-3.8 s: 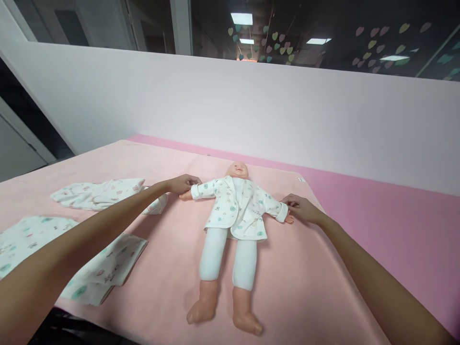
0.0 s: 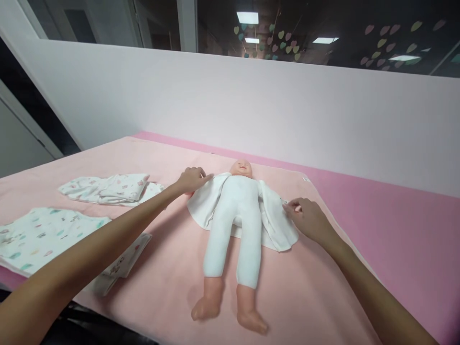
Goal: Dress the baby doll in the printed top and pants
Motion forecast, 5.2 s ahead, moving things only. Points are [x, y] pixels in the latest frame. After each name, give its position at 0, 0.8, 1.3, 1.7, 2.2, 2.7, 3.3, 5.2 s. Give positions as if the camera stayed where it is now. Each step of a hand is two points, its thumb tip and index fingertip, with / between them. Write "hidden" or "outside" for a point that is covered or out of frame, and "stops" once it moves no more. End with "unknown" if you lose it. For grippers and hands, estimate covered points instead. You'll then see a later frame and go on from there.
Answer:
white printed baby top: [243, 209] [243, 205] [244, 208] [246, 211] [248, 210] [249, 209] [249, 209] [222, 291]
white printed baby pants: [65, 243] [65, 243] [65, 243] [65, 243] [65, 243] [65, 243] [65, 243] [37, 264]
left hand: [214, 178]/[205, 180] [203, 183]/[198, 180] [188, 194]/[184, 197] [201, 188]/[200, 183] [230, 176]/[228, 172] [282, 194]/[275, 196] [283, 192]/[278, 194] [40, 323]/[61, 297]
right hand: [284, 205]/[288, 209] [287, 206]/[291, 202] [292, 229]/[300, 236] [292, 228]/[297, 220] [303, 230]/[292, 216] [300, 228]/[296, 221] [288, 238]/[280, 223] unknown

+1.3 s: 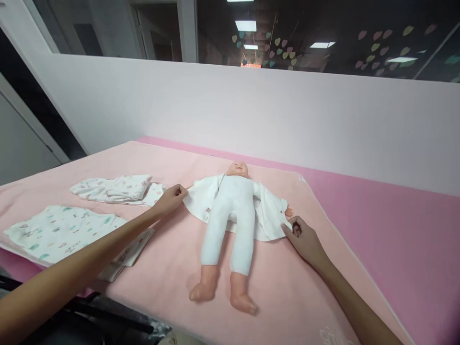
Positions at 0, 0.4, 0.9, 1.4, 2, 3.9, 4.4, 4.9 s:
white printed baby top: [238, 204] [239, 206] [242, 206] [243, 206] [242, 206] [213, 256] stops
white printed baby pants: [75, 235] [75, 235] [75, 235] [75, 235] [75, 235] [62, 248] [98, 328] outside
left hand: [187, 192]/[183, 196] [199, 187]/[199, 182] [226, 175]/[225, 172] [275, 192]/[270, 194] [276, 190]/[272, 192] [63, 295]/[78, 277] outside outside
right hand: [283, 223]/[291, 230] [283, 223]/[289, 215] [293, 224]/[283, 212] [291, 223]/[287, 216] [279, 232]/[272, 218] unknown

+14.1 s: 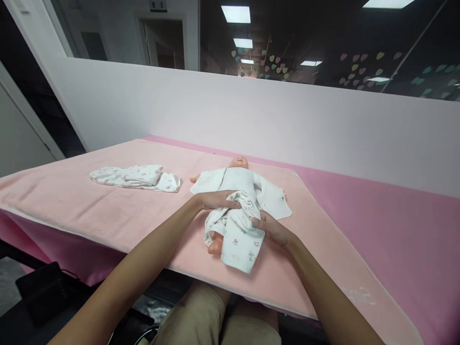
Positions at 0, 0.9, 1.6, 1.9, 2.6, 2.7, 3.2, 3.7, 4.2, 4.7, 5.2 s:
white printed baby pants: [236, 230] [236, 226] [235, 225] [234, 227] [241, 253] [245, 255] [249, 257] [247, 237] [239, 234] [235, 228] [239, 213]
baby doll: [238, 186] [238, 186] [238, 186] [238, 186] [238, 186] [238, 186] [238, 186] [238, 186] [238, 186] [238, 186] [238, 174]
left hand: [242, 208]/[250, 201] [239, 219]/[243, 214] [240, 213]/[243, 213] [229, 232]/[236, 225] [238, 239]/[243, 233] [242, 246]/[246, 235] [242, 247]/[246, 233] [241, 235]/[246, 220] [242, 231]/[240, 217] [228, 204]/[220, 209] unknown
right hand: [249, 218]/[238, 213] [256, 199]/[246, 192] [248, 227]/[236, 220] [251, 220]/[245, 228] [241, 261]/[248, 250] [252, 265]/[257, 253] [257, 257]/[256, 254] [262, 239]/[259, 229] [255, 214]/[254, 221] [248, 204]/[255, 210] [254, 190]/[241, 197]

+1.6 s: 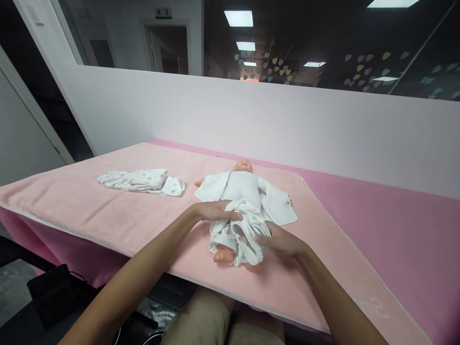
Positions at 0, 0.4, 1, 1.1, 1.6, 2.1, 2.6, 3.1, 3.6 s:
white printed baby pants: [240, 232] [240, 235] [247, 260] [251, 263] [255, 265] [252, 245] [245, 242] [240, 235] [244, 220]
baby doll: [241, 194] [241, 194] [241, 194] [241, 194] [241, 194] [241, 194] [241, 194] [241, 194] [245, 185]
left hand: [245, 220]/[248, 219] [234, 240]/[241, 232] [244, 247]/[248, 240] [248, 254]/[251, 243] [248, 255]/[251, 240] [247, 243]/[252, 227] [248, 239]/[246, 223] [233, 210]/[225, 215] unknown
right hand: [254, 235]/[241, 227] [257, 228]/[250, 236] [247, 269]/[254, 258] [258, 274]/[263, 261] [263, 265]/[262, 262] [268, 247]/[264, 237] [261, 222]/[260, 229] [253, 211]/[261, 216] [259, 196]/[246, 203]

